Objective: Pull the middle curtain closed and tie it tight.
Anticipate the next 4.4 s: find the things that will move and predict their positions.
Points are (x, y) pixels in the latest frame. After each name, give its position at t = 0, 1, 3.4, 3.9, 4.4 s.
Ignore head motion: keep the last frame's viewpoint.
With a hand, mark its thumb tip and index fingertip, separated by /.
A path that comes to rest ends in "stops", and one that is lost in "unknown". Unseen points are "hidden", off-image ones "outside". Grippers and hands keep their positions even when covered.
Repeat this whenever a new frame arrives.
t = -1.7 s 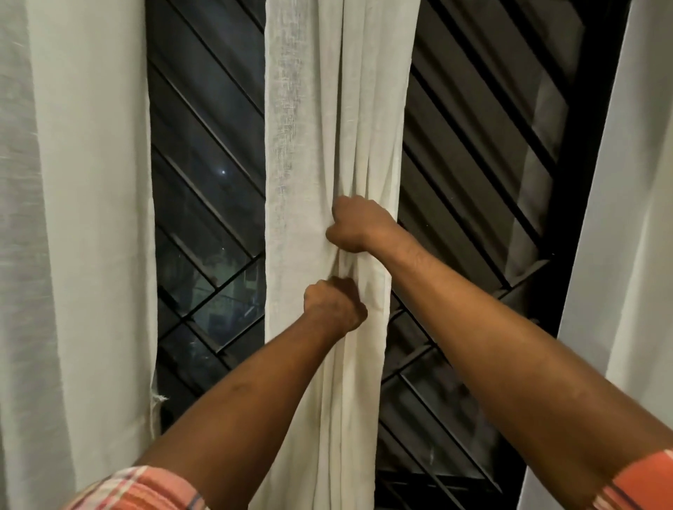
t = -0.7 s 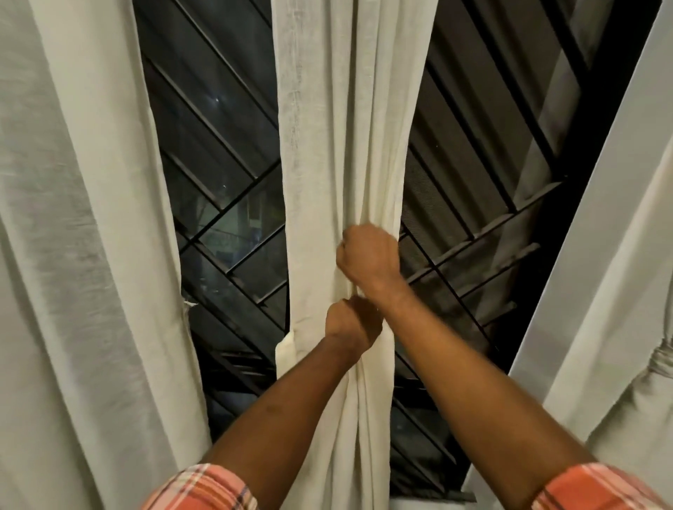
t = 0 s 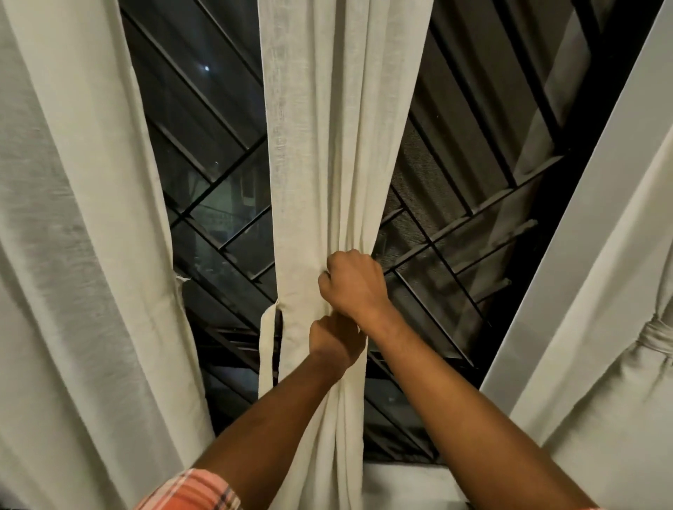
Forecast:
cream linen curtain: (328, 226) (340, 204) (323, 213) (325, 215) (327, 221)
left hand: (358, 330)/(350, 323) (388, 254)/(379, 244) (347, 278)/(337, 275) (361, 287)/(354, 269) (371, 320)/(371, 290)
right hand: (327, 267)/(336, 277) (342, 308)/(346, 299) (313, 353)/(311, 348) (342, 255)/(351, 250) (313, 262)/(337, 259)

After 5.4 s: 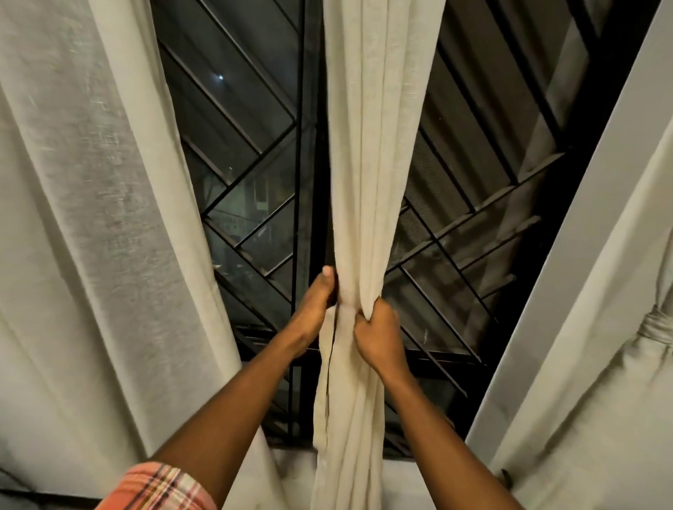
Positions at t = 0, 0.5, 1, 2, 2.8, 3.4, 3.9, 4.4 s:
cream linen curtain: (363, 237) (362, 234) (363, 240) (347, 237) (350, 238) (355, 237) (356, 239) (367, 237)
cream fabric tie strap: (323, 373) (322, 364) (314, 383) (344, 343) (356, 344) (381, 329) (364, 346) (366, 328)
left hand: (336, 267)/(352, 269) (333, 324)/(314, 304) (332, 328)/(337, 311) (367, 358)/(319, 299) (368, 343)/(335, 315) (350, 341)/(342, 327) (377, 356)/(356, 325) (365, 354)/(362, 338)
right hand: (355, 308)/(356, 290) (367, 310)/(362, 300) (371, 305)/(373, 301) (346, 343)/(339, 311) (360, 343)/(344, 326) (391, 341)/(390, 299) (364, 362)/(349, 330) (386, 322)/(379, 324)

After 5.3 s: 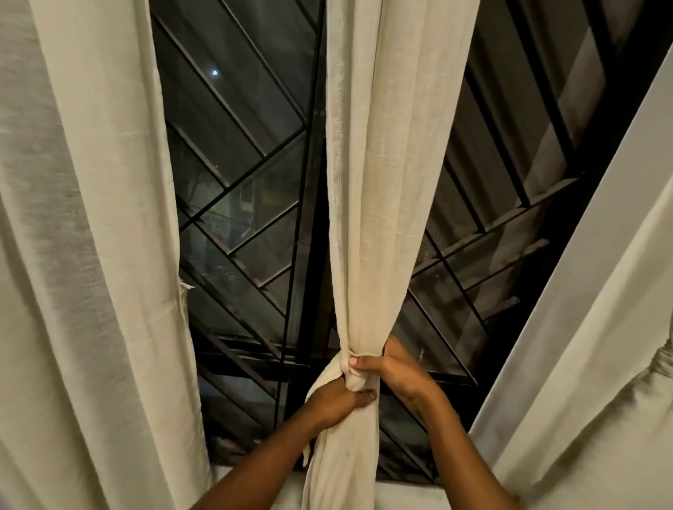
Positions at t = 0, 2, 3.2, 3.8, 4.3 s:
cream linen curtain: (375, 252) (343, 252) (363, 253) (374, 249) (364, 251)
cream fabric tie strap: (352, 370) (346, 390) (343, 363) (323, 355) (357, 357)
left hand: (380, 394)/(369, 370) (339, 406)/(312, 379) (352, 374)/(355, 351) (324, 358)/(324, 352) (357, 367)/(360, 355)
right hand: (347, 365)/(351, 332) (344, 352)/(347, 357) (350, 368)/(338, 337) (340, 352)/(367, 315) (345, 358)/(355, 341)

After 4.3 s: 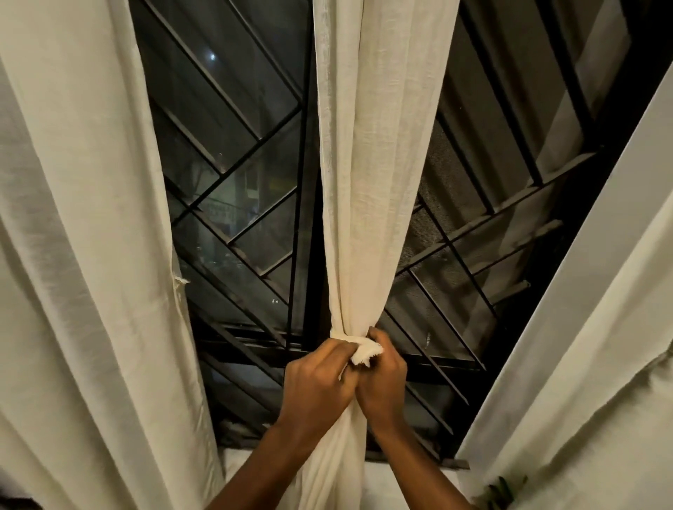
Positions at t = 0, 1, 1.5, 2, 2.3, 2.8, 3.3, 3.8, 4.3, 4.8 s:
cream linen curtain: (365, 237) (371, 236) (365, 238) (364, 239) (358, 242) (365, 251) (348, 245) (356, 250) (345, 278) (346, 297)
cream fabric tie strap: (360, 346) (379, 345) (370, 331) (358, 350) (353, 352) (351, 361) (342, 362) (342, 343) (338, 329) (338, 329)
left hand: (359, 357)/(362, 344) (369, 352)/(379, 330) (355, 352)/(365, 328) (363, 363)/(351, 353) (348, 359)/(349, 345) (338, 380)/(353, 352) (333, 374)/(330, 363) (325, 366)/(318, 334) (322, 390)/(317, 372) (296, 393)/(294, 371)
right hand: (347, 347)/(357, 330) (360, 352)/(371, 338) (364, 347)/(362, 349) (356, 362)/(356, 350) (352, 358)/(352, 345) (355, 360)/(358, 358) (352, 373)/(354, 355) (352, 349)/(353, 344) (343, 378)/(341, 369) (326, 407)/(328, 407)

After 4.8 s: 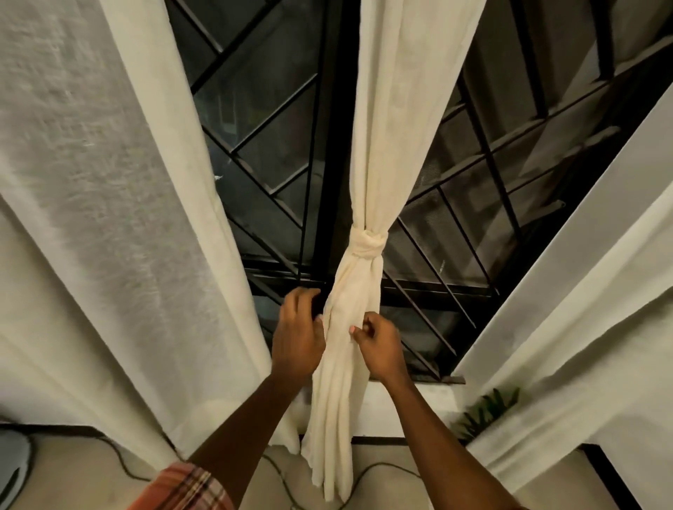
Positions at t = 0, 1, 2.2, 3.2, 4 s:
cream linen curtain: (373, 216) (364, 302) (363, 308) (365, 321) (367, 326)
left hand: (321, 316)/(318, 295) (355, 371)/(344, 356) (353, 386)/(343, 370) (311, 390)/(315, 386) (354, 425)/(362, 407)
right hand: (353, 329)/(355, 330) (356, 357)/(358, 351) (367, 383)/(360, 374) (412, 356)/(411, 352) (359, 401)/(359, 386)

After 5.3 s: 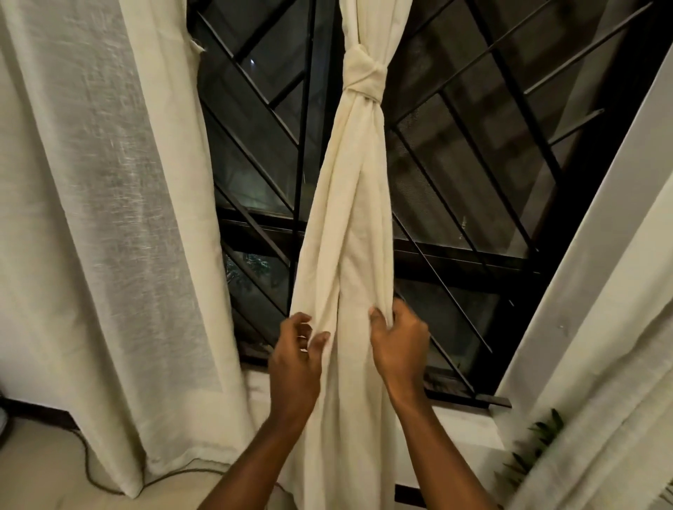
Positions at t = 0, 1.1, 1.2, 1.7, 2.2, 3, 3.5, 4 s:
cream linen curtain: (350, 216) (346, 224) (348, 227) (337, 219) (334, 218) (327, 216) (324, 218) (332, 208)
left hand: (321, 332)/(309, 319) (355, 394)/(352, 373) (355, 402)/(354, 385) (370, 318)/(363, 278) (348, 293)/(345, 260) (346, 299)/(344, 285) (341, 307)/(340, 298) (325, 309)/(324, 295)
right hand: (376, 305)/(382, 306) (347, 333)/(350, 330) (346, 327)/(363, 305) (348, 246)/(342, 198) (354, 223)/(348, 204) (316, 213)/(322, 201) (328, 208)/(330, 171) (298, 242)/(298, 229)

